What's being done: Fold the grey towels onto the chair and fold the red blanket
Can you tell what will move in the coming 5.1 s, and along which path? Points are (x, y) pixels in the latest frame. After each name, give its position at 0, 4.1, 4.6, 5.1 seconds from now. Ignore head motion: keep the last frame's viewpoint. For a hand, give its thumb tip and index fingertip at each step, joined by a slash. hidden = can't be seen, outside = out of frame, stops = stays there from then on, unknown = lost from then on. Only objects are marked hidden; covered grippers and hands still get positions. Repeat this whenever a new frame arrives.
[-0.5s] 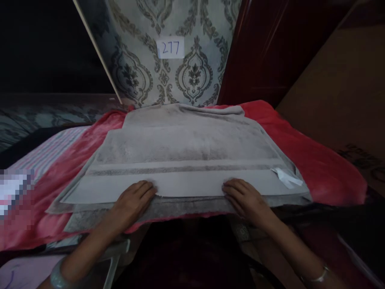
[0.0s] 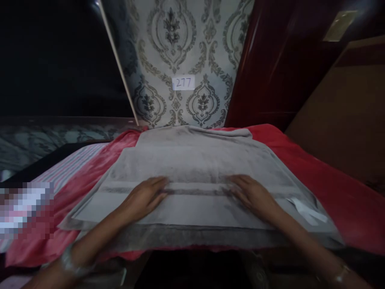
left hand: (167, 194)/(171, 185) (125, 184)/(122, 174) (122, 212)/(123, 194) (93, 221)/(97, 207)

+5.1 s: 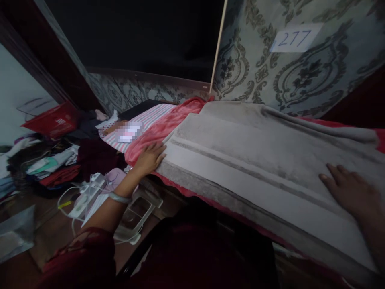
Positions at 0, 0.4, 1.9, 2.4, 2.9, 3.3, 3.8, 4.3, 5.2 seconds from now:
left hand: (163, 154)/(165, 147) (194, 171)/(197, 163) unknown
right hand: (317, 172)/(319, 166) (262, 187)/(256, 178) (328, 202)/(336, 187) (337, 184)/(339, 169) (312, 157)/(315, 146) (288, 152)/(287, 143) unknown

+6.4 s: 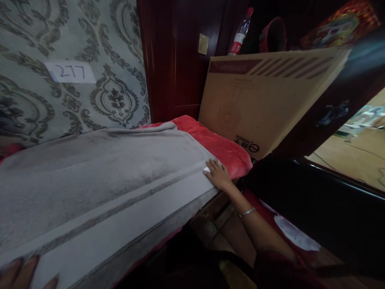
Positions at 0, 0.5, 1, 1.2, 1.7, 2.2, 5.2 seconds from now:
right hand: (204, 172)/(205, 163) (152, 182)/(148, 169) (184, 154)/(184, 147) (175, 152)/(176, 144) (178, 145)/(180, 140) (141, 176)/(133, 169) outside

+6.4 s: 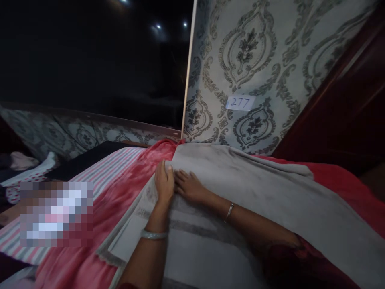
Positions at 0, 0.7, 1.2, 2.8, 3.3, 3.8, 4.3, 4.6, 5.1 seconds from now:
left hand: (168, 168)/(165, 161) (189, 179)/(186, 168) (193, 176)/(188, 168) (194, 201)/(195, 185) (186, 171)/(183, 164) (190, 170)/(186, 163) (260, 216)/(262, 199) (219, 173)/(213, 165) (271, 199)/(268, 187)
right hand: (174, 186)/(171, 174) (229, 196)/(223, 182) (274, 195)/(270, 182) unknown

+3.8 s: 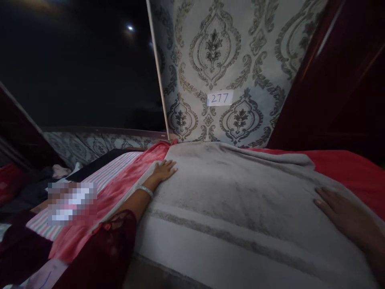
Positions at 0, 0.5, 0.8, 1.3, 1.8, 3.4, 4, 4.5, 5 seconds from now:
grey towel with pale stripes and white label: (232, 214) (232, 214) (232, 214) (232, 214) (232, 214) (225, 208) (220, 206) hidden hidden
left hand: (177, 168)/(176, 162) (236, 207)/(242, 191) (202, 169)/(199, 162) (254, 192)/(254, 180) (239, 185)/(242, 170) (141, 179)/(143, 180) (151, 171)/(150, 174) unknown

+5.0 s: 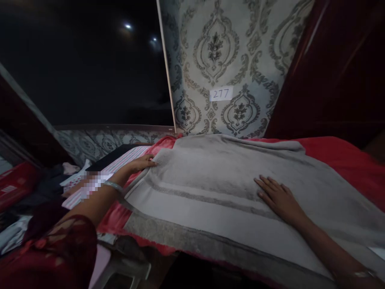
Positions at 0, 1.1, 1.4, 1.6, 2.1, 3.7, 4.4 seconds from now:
right hand: (259, 192)/(254, 181) (259, 188)/(253, 177) (248, 179)/(247, 175) (245, 177)/(242, 173) (252, 178)/(249, 173) (248, 168)/(243, 161) (244, 166)/(245, 157)

